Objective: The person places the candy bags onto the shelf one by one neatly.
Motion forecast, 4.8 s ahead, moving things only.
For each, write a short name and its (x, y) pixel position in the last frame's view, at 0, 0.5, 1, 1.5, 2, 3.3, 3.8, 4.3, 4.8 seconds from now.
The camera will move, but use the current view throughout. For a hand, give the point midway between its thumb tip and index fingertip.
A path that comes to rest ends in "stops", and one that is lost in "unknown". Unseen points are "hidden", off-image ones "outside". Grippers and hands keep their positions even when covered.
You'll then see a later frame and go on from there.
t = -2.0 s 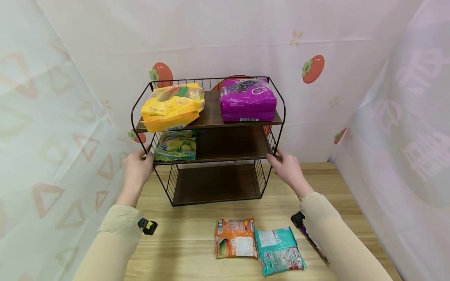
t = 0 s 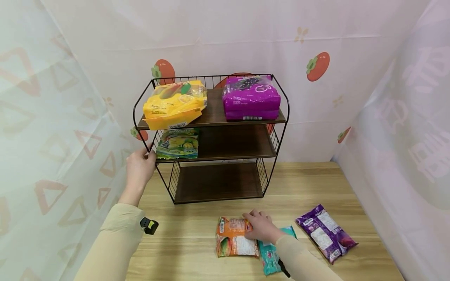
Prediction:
orange and red Fox's fruit candy bag: (237, 237) (236, 237) (236, 236) (236, 230) (237, 224) (252, 227) stops
right hand: (241, 226) (239, 227) (238, 227) (238, 219) (243, 212) (259, 218) (263, 213) (263, 215) (259, 229)

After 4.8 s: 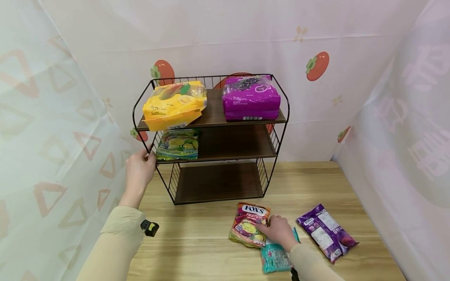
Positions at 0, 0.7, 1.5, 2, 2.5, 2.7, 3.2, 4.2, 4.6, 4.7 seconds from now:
orange and red Fox's fruit candy bag: (250, 225) (248, 225) (247, 225) (247, 225) (248, 227) (248, 227) (248, 225) (247, 221) (245, 217) (245, 216)
right hand: (260, 229) (258, 225) (255, 223) (255, 223) (254, 225) (255, 226) (255, 224) (252, 219) (252, 216) (251, 215)

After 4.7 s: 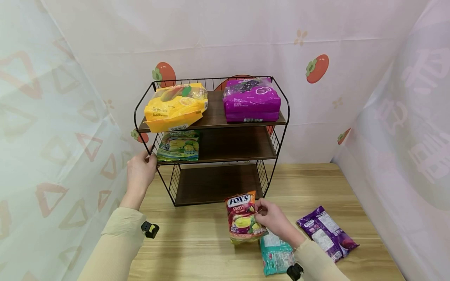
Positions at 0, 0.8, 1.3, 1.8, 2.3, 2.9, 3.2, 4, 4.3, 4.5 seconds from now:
orange and red Fox's fruit candy bag: (245, 217) (242, 207) (243, 200) (245, 190) (246, 184) (246, 177) (246, 175) (248, 173) stops
right hand: (252, 216) (252, 205) (254, 197) (256, 188) (258, 181) (259, 175) (259, 172) (262, 167) stops

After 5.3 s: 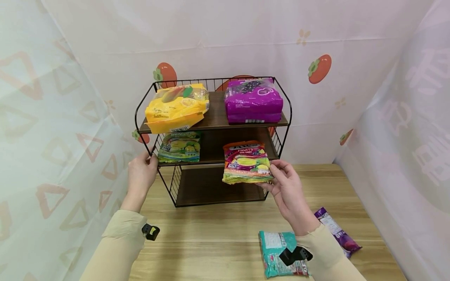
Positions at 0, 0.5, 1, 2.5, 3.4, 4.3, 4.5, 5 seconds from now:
orange and red Fox's fruit candy bag: (247, 163) (246, 162) (244, 162) (245, 156) (246, 151) (247, 147) stops
right hand: (270, 164) (257, 175) (250, 178) (245, 169) (248, 163) (247, 160) stops

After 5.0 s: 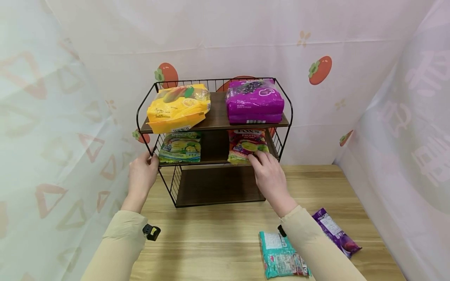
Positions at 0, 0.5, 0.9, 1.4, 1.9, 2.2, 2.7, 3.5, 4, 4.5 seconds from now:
right hand: (248, 159) (248, 158) (248, 158) (247, 160) (250, 163) (251, 166) (251, 175) (254, 193) (262, 206) (269, 221)

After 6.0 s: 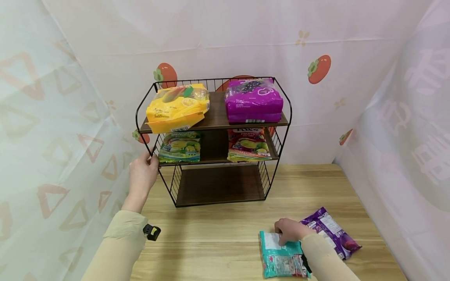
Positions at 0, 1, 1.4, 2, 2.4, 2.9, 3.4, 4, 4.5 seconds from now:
teal Fox's candy bag: (283, 254) (277, 241) (273, 236) (265, 223) (260, 216) (261, 220) (262, 226) stops
right hand: (277, 242) (270, 229) (268, 224) (262, 213) (261, 213) (260, 223) (260, 227) (262, 225) (261, 221)

